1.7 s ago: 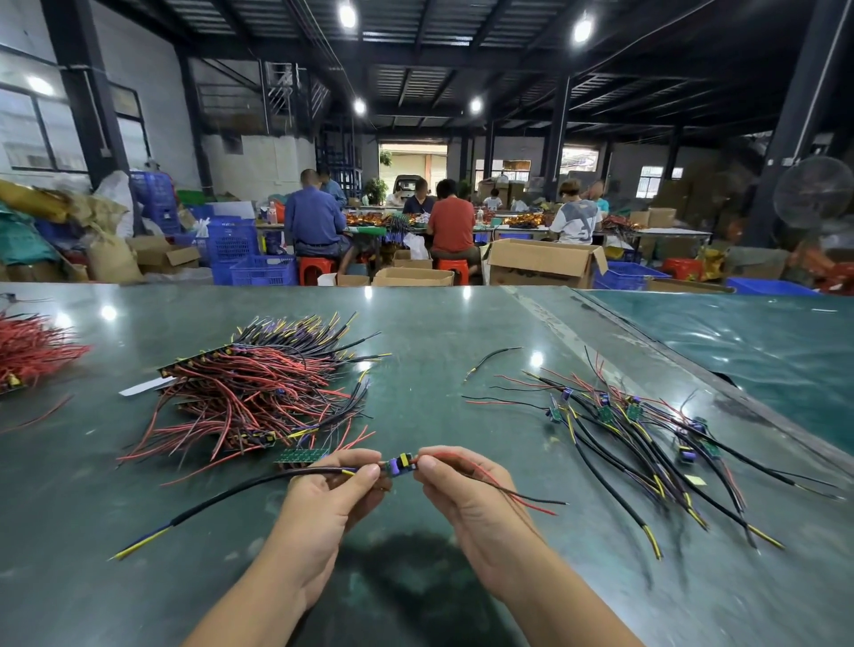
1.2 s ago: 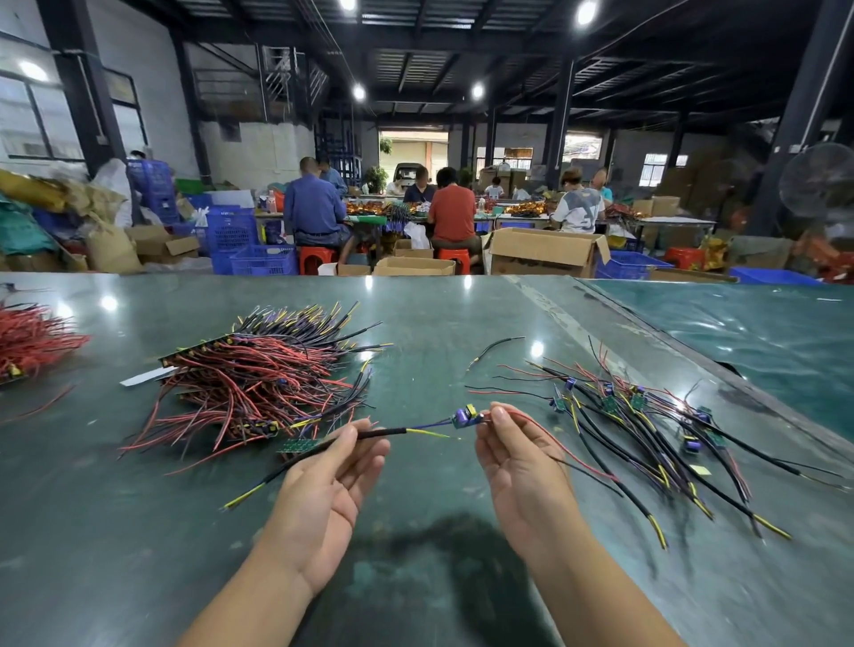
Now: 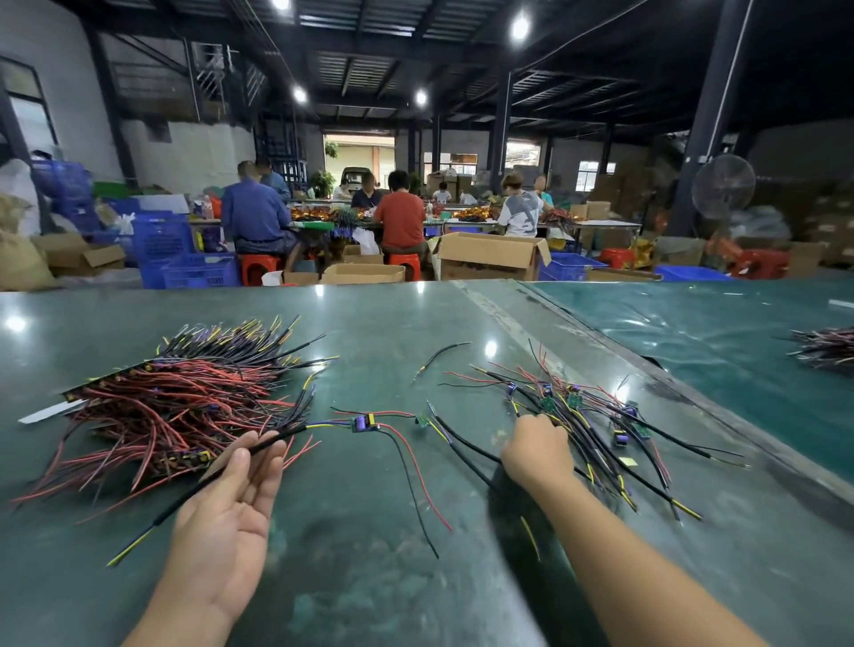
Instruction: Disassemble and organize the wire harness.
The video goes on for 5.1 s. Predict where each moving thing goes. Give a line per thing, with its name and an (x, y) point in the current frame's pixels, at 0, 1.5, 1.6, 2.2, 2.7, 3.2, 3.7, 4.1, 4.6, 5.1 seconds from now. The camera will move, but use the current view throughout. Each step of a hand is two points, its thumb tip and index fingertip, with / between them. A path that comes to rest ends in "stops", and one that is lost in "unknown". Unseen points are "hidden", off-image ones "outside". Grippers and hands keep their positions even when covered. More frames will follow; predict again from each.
small circuit board with black cable and red and black leads: (358, 423) (314, 481) (314, 479) (328, 474) (316, 478) (323, 486) (311, 478) (278, 474) (275, 484) (314, 470)
left hand: (242, 451)/(263, 440) (299, 458)/(324, 455) (300, 462)/(325, 450) (319, 478)/(329, 449) (309, 477)/(317, 459) (315, 484)/(324, 462) (317, 479)/(311, 459) (266, 461)/(262, 455) (209, 462)/(252, 456) (153, 464)/(202, 448)
right hand: (517, 436)/(524, 429) (344, 490)/(324, 507) (349, 491)/(328, 507) (365, 480)/(358, 490) (352, 489)/(345, 495) (349, 494)/(348, 510) (338, 492)/(360, 508) (361, 483)/(391, 517) (367, 483)/(398, 514) (414, 458)/(432, 493)

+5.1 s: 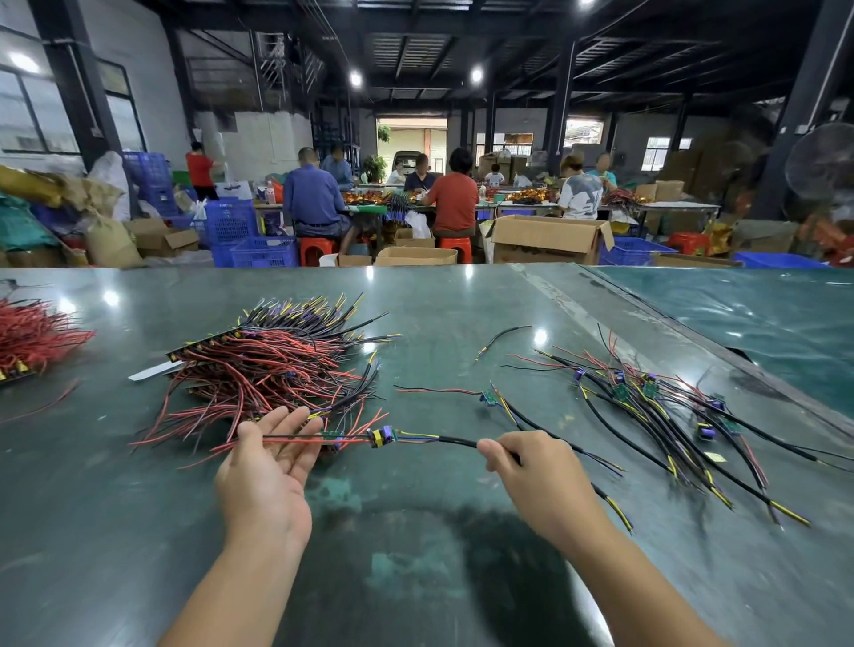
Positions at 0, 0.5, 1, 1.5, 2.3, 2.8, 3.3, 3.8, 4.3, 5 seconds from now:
small circuit board with black cable and red and black leads: (387, 436) (413, 421) (453, 410) hidden hidden hidden hidden hidden hidden hidden
strip of joined circuit boards with wires: hidden hidden hidden (330, 436) (377, 386) (415, 421) (407, 442) (407, 447) (319, 412) (302, 449)
small circuit board with black cable and red and black leads: hidden hidden hidden hidden hidden hidden hidden hidden (473, 399) (430, 453)
left hand: (246, 418)/(287, 407) (307, 354)/(346, 359) (382, 392)/(383, 370) (328, 430)/(337, 409) (354, 375)/(369, 371) (394, 429)/(401, 404) (411, 443)/(412, 426) (416, 448)/(412, 440) (339, 410)/(333, 397) (387, 411)/(410, 416)
right hand: (484, 432)/(500, 469) (503, 437)/(517, 464) (467, 406)/(468, 387) (559, 403)/(547, 364) (421, 433)/(405, 424) (427, 428)/(426, 424) (417, 443)/(420, 439) (432, 451)/(422, 446) (469, 402)/(463, 389) (429, 463)/(406, 451)

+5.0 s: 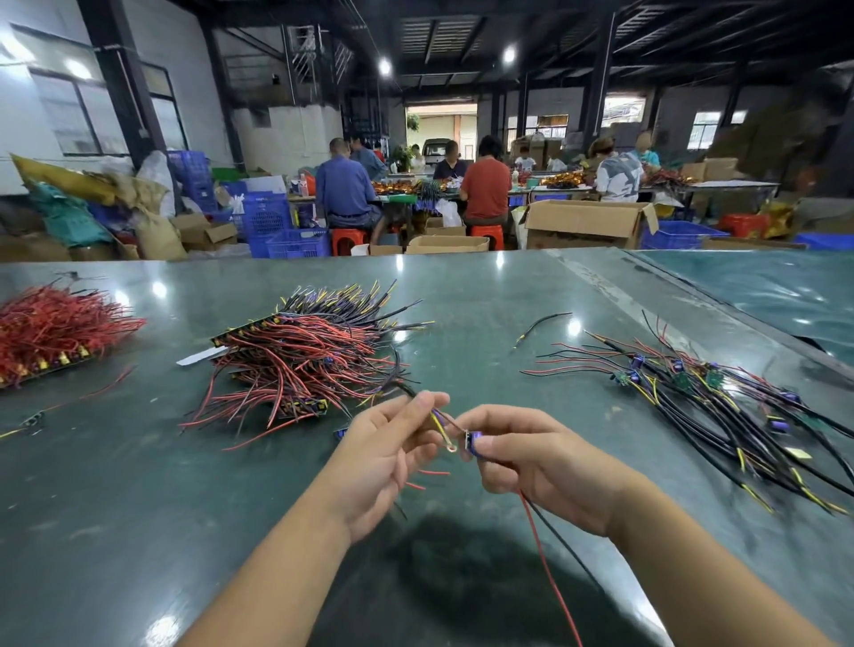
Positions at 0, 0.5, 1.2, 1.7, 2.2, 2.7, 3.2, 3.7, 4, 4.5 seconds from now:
small circuit board with black cable and red and black leads: (472, 442) (499, 421) (477, 377) (650, 276) (460, 430) (466, 449) (455, 462) (462, 461) (457, 473) (471, 462)
left hand: (426, 397)/(450, 403) (448, 413)/(456, 412) (450, 402)/(455, 387) (429, 408)/(433, 400) (452, 408)/(463, 408) (409, 396)/(435, 408) (458, 417)/(481, 444) (357, 376)/(390, 384) (357, 379)/(389, 387) (340, 376)/(378, 384)
right hand: (471, 451)/(447, 438) (514, 428)/(508, 428) (482, 392)/(448, 420) (631, 277)/(602, 290) (453, 443)/(478, 477) (466, 441)/(481, 485) (458, 451)/(473, 497) (465, 447)/(489, 489) (458, 464)/(493, 503) (473, 450)/(504, 496)

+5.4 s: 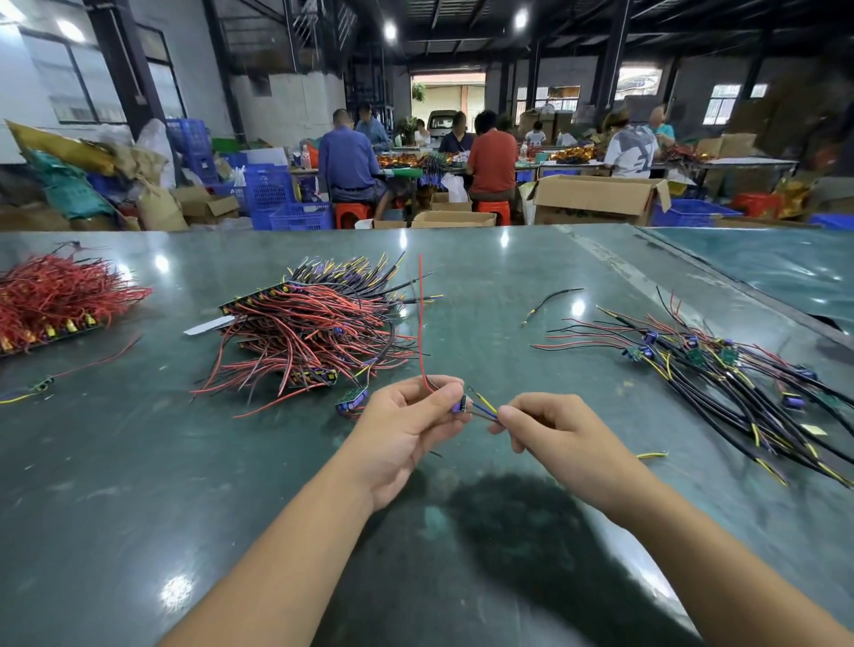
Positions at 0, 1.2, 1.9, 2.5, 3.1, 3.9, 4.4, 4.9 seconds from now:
strip of joined circuit boards with wires: (354, 403) (354, 403) (352, 389) (391, 375) (473, 400) (464, 401) (353, 391) (354, 397)
small circuit board with black cable and red and black leads: (464, 404) (648, 357) hidden hidden hidden hidden hidden hidden
small circuit board with black cable and red and black leads: hidden hidden hidden hidden hidden hidden (526, 374) (476, 434)
left hand: (459, 390)/(464, 385) (452, 388)/(457, 372) (337, 393)/(362, 364) (377, 374)/(390, 372) (462, 397)/(478, 398) (460, 409)/(471, 401) (369, 372)/(364, 342) (447, 366)/(480, 393)
right hand: (497, 405)/(490, 440) (652, 386)/(657, 379) (590, 348)/(590, 373) (510, 415)/(490, 411) (481, 405)/(474, 401) (484, 406)/(466, 400) (528, 382)/(515, 365) (477, 441)/(456, 431)

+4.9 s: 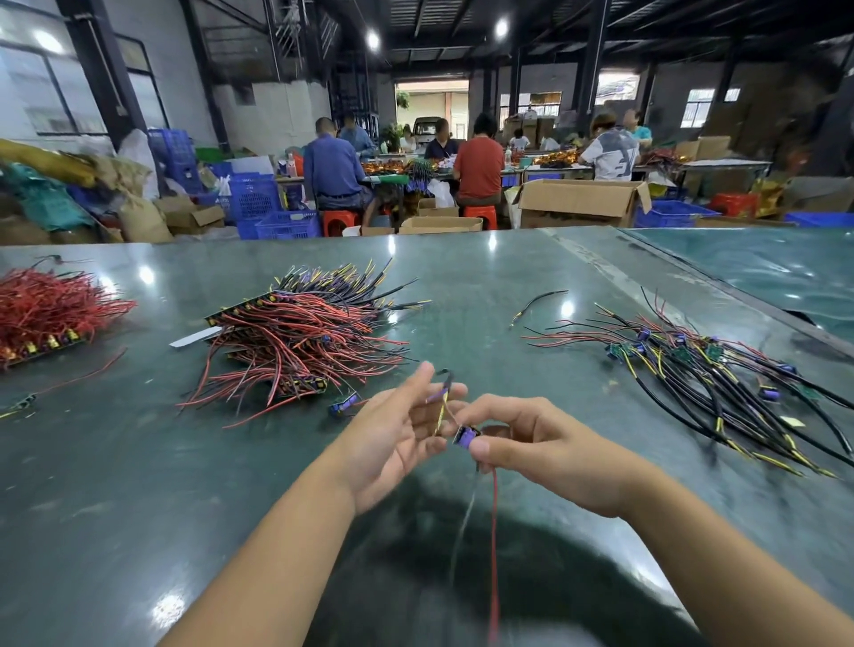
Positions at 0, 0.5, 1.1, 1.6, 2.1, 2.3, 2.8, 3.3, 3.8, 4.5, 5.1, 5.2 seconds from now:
small circuit board with black cable and red and black leads: (466, 436) (449, 376) (516, 360) (456, 396) (455, 415) (458, 417) (473, 425) (445, 444) (463, 427) (450, 413) stops
left hand: (435, 370)/(469, 396) (425, 369)/(415, 365) (464, 408)/(493, 382) (452, 393)/(458, 376) (451, 390)/(462, 401) (461, 392)/(468, 414) (362, 350)/(384, 358) (337, 368)/(359, 368) (458, 403)/(467, 402) (448, 393)/(451, 392) stops
right hand: (467, 443)/(445, 434) (522, 393)/(496, 393) (504, 366)/(500, 373) (449, 428)/(460, 441) (461, 423)/(466, 437) (452, 417)/(457, 446) (471, 418)/(465, 445) (451, 435)/(445, 463) (462, 416)/(474, 456) (486, 421)/(479, 433) (480, 426)/(481, 440) (478, 429)/(478, 442)

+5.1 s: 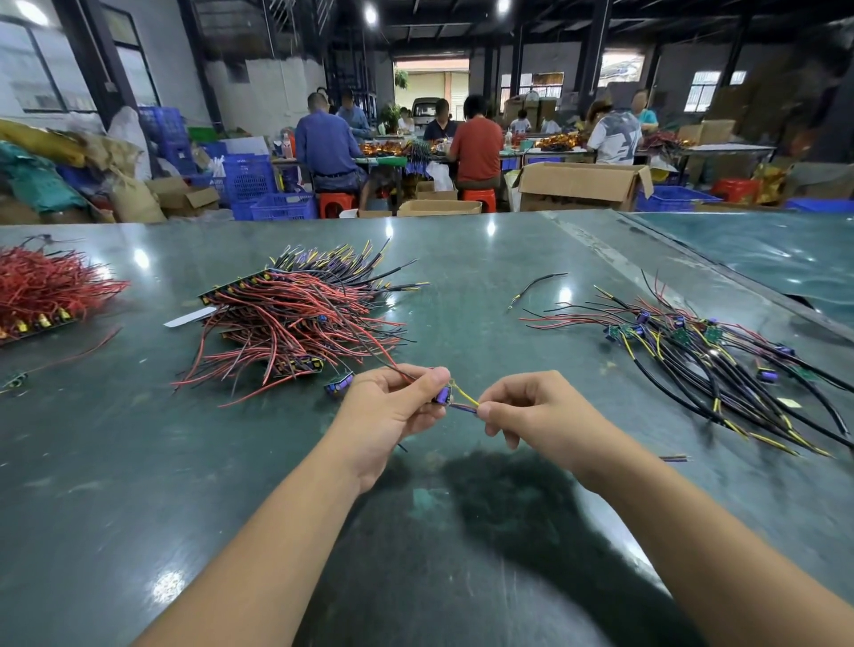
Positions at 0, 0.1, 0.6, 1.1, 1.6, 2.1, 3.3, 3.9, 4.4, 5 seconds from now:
strip of joined circuit boards with wires: (339, 386) (339, 386) (339, 386) hidden hidden hidden (409, 362) (441, 391) (376, 363) (347, 371)
small circuit board with black cable and red and black leads: (447, 396) (447, 396) (447, 399) (459, 406) (502, 354) (622, 315) (599, 331) stops
small circuit board with black cable and red and black leads: hidden hidden hidden hidden hidden hidden hidden hidden (469, 373) (453, 390)
left hand: (448, 373)/(447, 378) (448, 376)/(447, 378) (440, 360)/(460, 383) (371, 329)/(397, 340) (346, 316)/(369, 309) (359, 334)/(374, 321) (403, 358)/(414, 355) (441, 385)/(447, 389) (387, 349)/(392, 346) (457, 395)/(461, 376)
right hand: (477, 406)/(478, 419) (474, 409)/(475, 422) (448, 395)/(455, 425) (456, 399)/(468, 427) (496, 355)/(512, 390) (599, 329)/(611, 324) (484, 382)/(468, 378) (460, 392)/(450, 392) (468, 373)/(461, 375) (447, 396)/(441, 382)

